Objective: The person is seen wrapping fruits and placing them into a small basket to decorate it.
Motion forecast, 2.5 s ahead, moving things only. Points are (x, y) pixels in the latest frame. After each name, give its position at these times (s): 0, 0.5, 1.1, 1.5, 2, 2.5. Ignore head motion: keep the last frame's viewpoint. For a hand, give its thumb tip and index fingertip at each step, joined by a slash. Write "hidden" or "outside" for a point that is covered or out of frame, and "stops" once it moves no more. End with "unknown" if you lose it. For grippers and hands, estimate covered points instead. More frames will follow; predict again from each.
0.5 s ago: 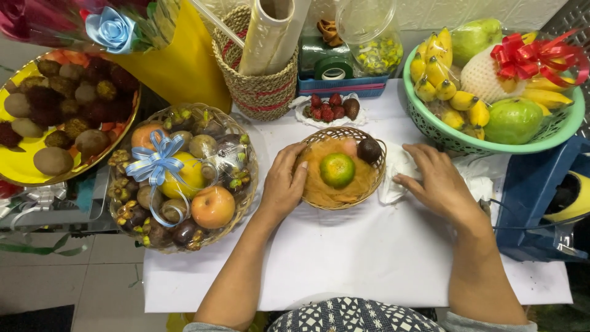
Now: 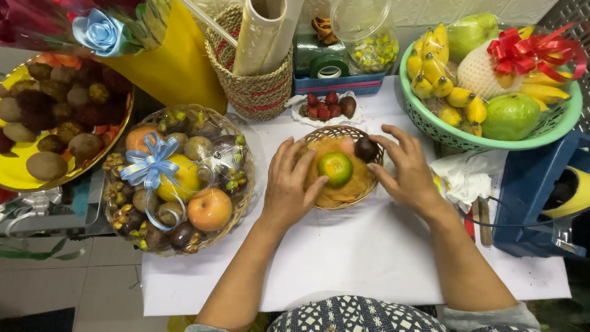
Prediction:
green citrus fruit: (335, 169) (339, 169) (339, 158) (294, 136) (281, 138) (286, 144)
dark brown snake fruit: (366, 149) (364, 150) (375, 154) (409, 141) (417, 145) (443, 140)
left hand: (326, 177)/(314, 150) (343, 190)/(335, 150) (351, 174)/(331, 137) (307, 147)/(280, 121) (293, 145)/(267, 126) (294, 149)/(273, 131)
right hand: (370, 165)/(373, 135) (365, 164)/(366, 140) (372, 167)/(375, 139) (404, 151)/(413, 125) (417, 149)/(421, 121) (442, 148)/(456, 125)

